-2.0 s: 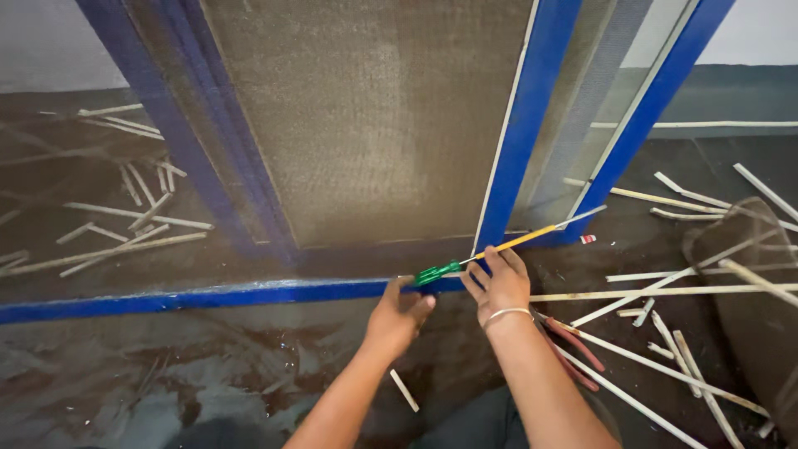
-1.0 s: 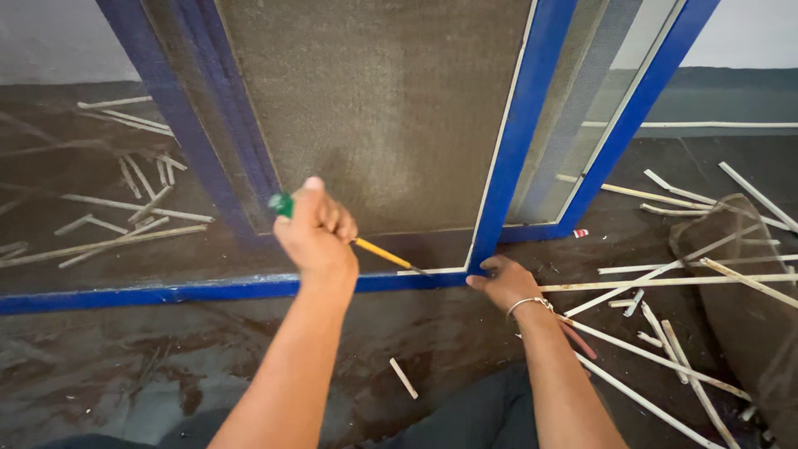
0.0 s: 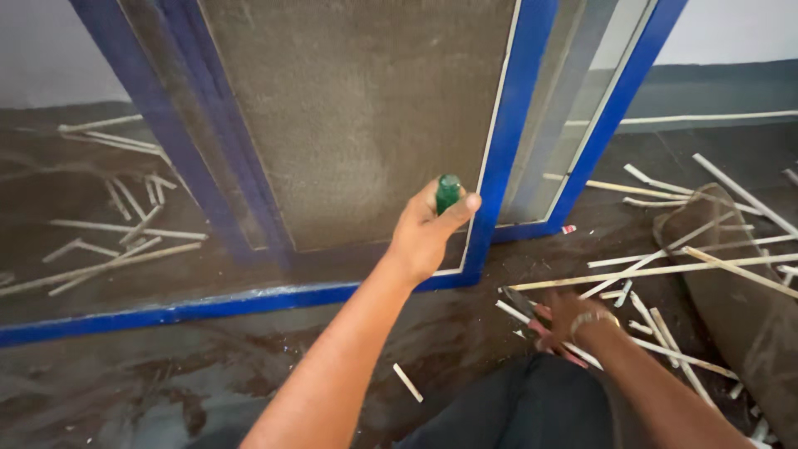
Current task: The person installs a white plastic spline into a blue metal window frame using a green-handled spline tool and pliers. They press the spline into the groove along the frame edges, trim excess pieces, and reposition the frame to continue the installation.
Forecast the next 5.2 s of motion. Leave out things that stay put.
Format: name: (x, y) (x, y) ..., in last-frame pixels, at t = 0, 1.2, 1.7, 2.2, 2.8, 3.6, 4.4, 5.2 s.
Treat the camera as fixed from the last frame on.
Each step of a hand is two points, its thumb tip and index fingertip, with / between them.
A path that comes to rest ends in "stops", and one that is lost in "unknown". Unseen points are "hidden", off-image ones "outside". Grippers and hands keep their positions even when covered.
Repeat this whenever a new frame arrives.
green-handled screwdriver with yellow shaft: (446, 200) (465, 183) (449, 211) (439, 219) (443, 360) (420, 397) stops
red-handled pliers: (539, 321) (496, 179) (572, 325) (564, 336) stops
blue window frame with mesh screen: (237, 143) (237, 143) (237, 143) (237, 143) (237, 143) (173, 154) (162, 169) (271, 79)
short white spline piece: (445, 272) (445, 272) (445, 272) (445, 272) (422, 233) hidden hidden hidden
left hand: (476, 199)/(461, 210) (489, 187)/(489, 179) (381, 298)/(369, 277) (378, 288)/(364, 272) (381, 289)/(367, 271) (297, 318)/(275, 308) (173, 286)/(214, 296) outside
right hand: (535, 329)/(546, 301) (524, 192)/(527, 157) (562, 327)/(578, 313) (419, 159)/(432, 148) (438, 358)/(443, 344) (518, 300)/(547, 279) outside outside

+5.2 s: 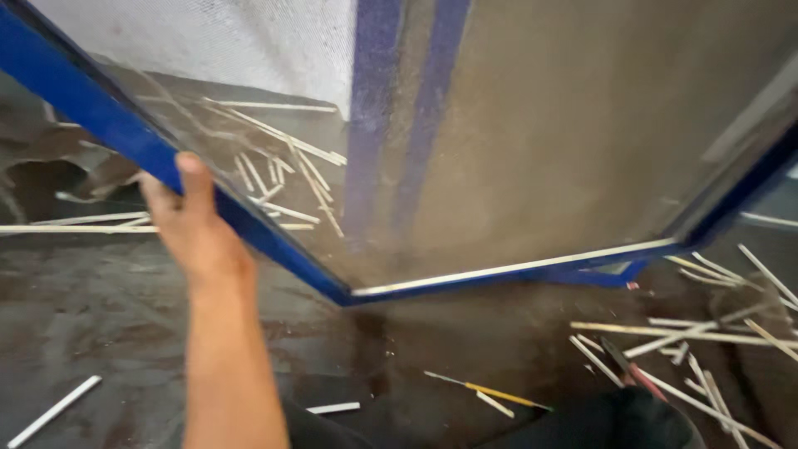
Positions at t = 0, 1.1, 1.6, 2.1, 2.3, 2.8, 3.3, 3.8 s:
blue window frame with mesh screen: (461, 106) (478, 139) (482, 150) (481, 177) (479, 182) (479, 178) (478, 181) (462, 190)
left hand: (197, 159)/(177, 142) (297, 173)/(275, 138) outside/(553, 417) outside outside outside outside outside
right hand: outside/(770, 23) (623, 210)/(663, 188) (562, 301)/(586, 284) (551, 291)/(568, 275) (549, 291)/(565, 276) (547, 291)/(564, 275) stops

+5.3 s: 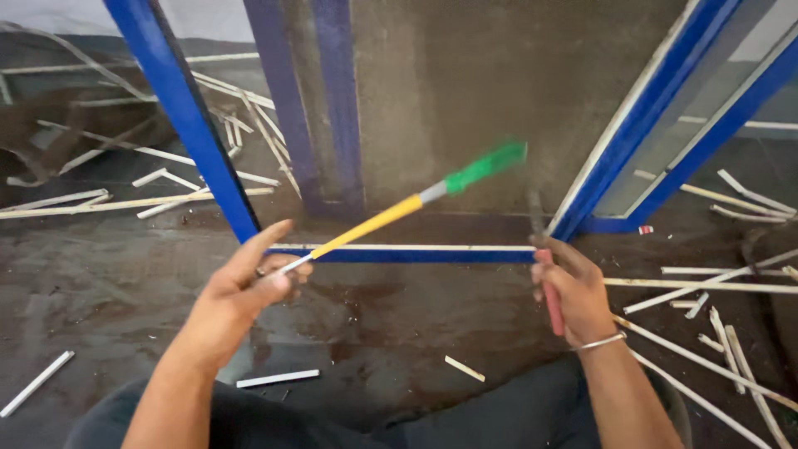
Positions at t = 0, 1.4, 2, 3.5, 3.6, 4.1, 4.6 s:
green-handled screwdriver with yellow shaft: (393, 215) (256, 228) (264, 231) (306, 178) (312, 175) (330, 175) (336, 170)
red-handled pliers: (544, 259) (516, 264) (516, 265) (286, 138) (294, 50) (276, 134) (335, 94)
left hand: (294, 282)/(302, 242) (242, 196)/(243, 225) (261, 199)/(258, 226) (325, 161)/(320, 182) (329, 163)/(318, 185) (342, 168)/(346, 169) (349, 166)/(338, 182)
right hand: (540, 266)/(532, 245) (515, 276)/(510, 256) (515, 277)/(511, 258) (348, 151)/(339, 114) (350, 135)/(336, 96) (344, 131)/(335, 122) (376, 122)/(376, 74)

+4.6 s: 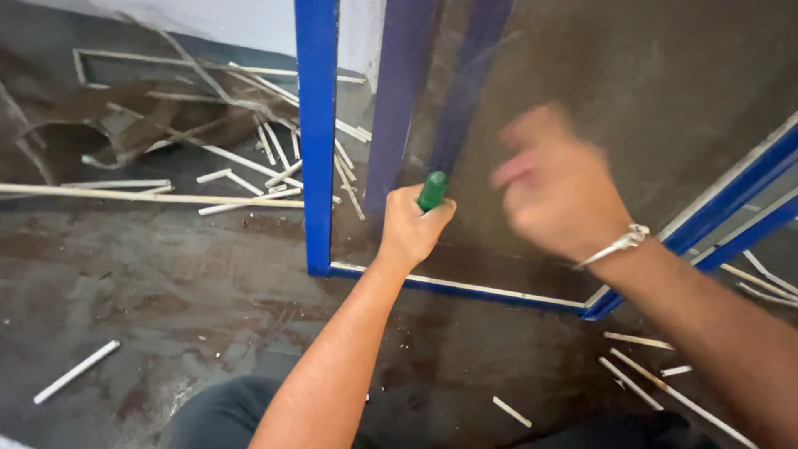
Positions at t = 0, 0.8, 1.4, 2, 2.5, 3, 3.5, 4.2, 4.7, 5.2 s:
green-handled screwdriver with yellow shaft: (429, 203) (418, 205) (419, 227) (419, 215) (422, 238) (430, 314) (444, 404) (473, 283) (482, 309) (470, 376)
red-handled pliers: (514, 150) (529, 346) stops
blue window frame with mesh screen: (524, 106) (524, 106) (502, 118) (497, 116) (482, 123) (483, 122) (483, 123) (487, 125) (498, 121) (489, 121)
left hand: (448, 202)/(432, 215) (325, 197)/(319, 205) (338, 208)/(335, 214) (341, 284)/(322, 258) (344, 282)/(319, 271) (344, 283)/(318, 272) stops
right hand: (512, 173)/(518, 130) (495, 193)/(499, 167) (412, 176)/(425, 176) (410, 152)/(423, 158) (413, 189)/(426, 192) (417, 348)/(434, 330) (436, 404)/(435, 381) (508, 291)/(499, 274) (508, 327)/(504, 307) (488, 413)/(481, 397)

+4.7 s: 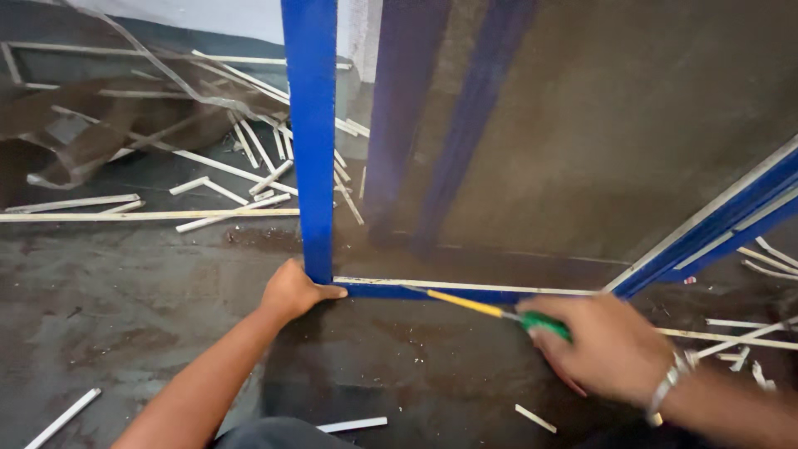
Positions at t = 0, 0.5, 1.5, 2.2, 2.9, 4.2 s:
green-handled screwdriver with yellow shaft: (499, 313) (483, 375) (521, 317) (519, 319) (495, 236) (510, 356)
blue window frame with mesh screen: (517, 112) (507, 112) (493, 120) (490, 124) (501, 124) (491, 125)
right hand: (537, 339)/(528, 315) (509, 418)/(498, 399) (554, 329)/(547, 317) (560, 341)/(547, 326) (489, 231)/(479, 225) (542, 383)/(540, 365)

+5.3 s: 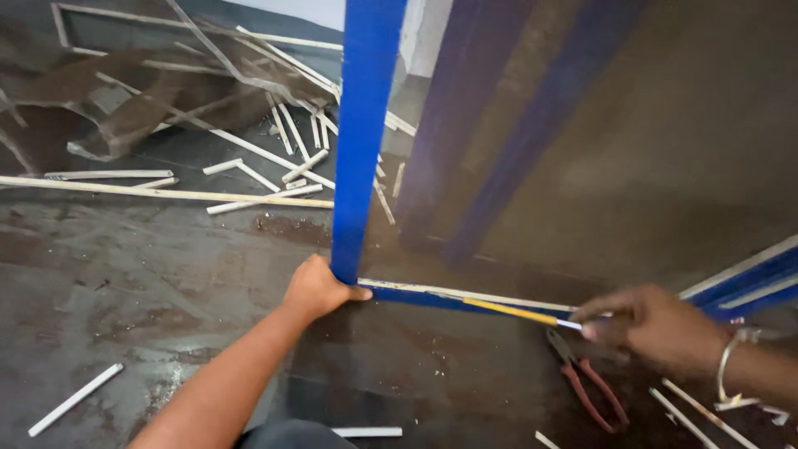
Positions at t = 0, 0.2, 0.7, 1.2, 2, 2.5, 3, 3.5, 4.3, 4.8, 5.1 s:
green-handled screwdriver with yellow shaft: (546, 319) (525, 367) (529, 301) (543, 326) (541, 340) (536, 347) (624, 279) (574, 390) (568, 292) (580, 289) (586, 272)
red-handled pliers: (579, 373) (579, 373) (579, 373) (579, 373) (579, 373) (579, 373) (579, 373) (579, 373) (570, 345) (589, 339) (586, 337)
blue window frame with mesh screen: (561, 122) (555, 121) (538, 132) (534, 132) (534, 142) (533, 141) (554, 128) (624, 140) stops
left hand: (367, 297)/(344, 281) (366, 296)/(343, 283) (363, 296)/(341, 281) (364, 296)/(342, 281) (364, 299)/(345, 283) (363, 296)/(341, 280) (360, 294)/(338, 280) (517, 394)/(496, 328) (585, 231)/(561, 267) (599, 239)/(578, 275) (621, 247)/(603, 277)
right hand: (589, 335)/(583, 328) (558, 384)/(548, 372) (557, 313)/(550, 308) (582, 334)/(572, 334) (569, 358)/(552, 331) (565, 364)/(553, 348) (666, 311)/(644, 275) (657, 385)/(637, 349) (573, 360)/(572, 353) (591, 352)/(588, 354) (591, 350)/(587, 351)

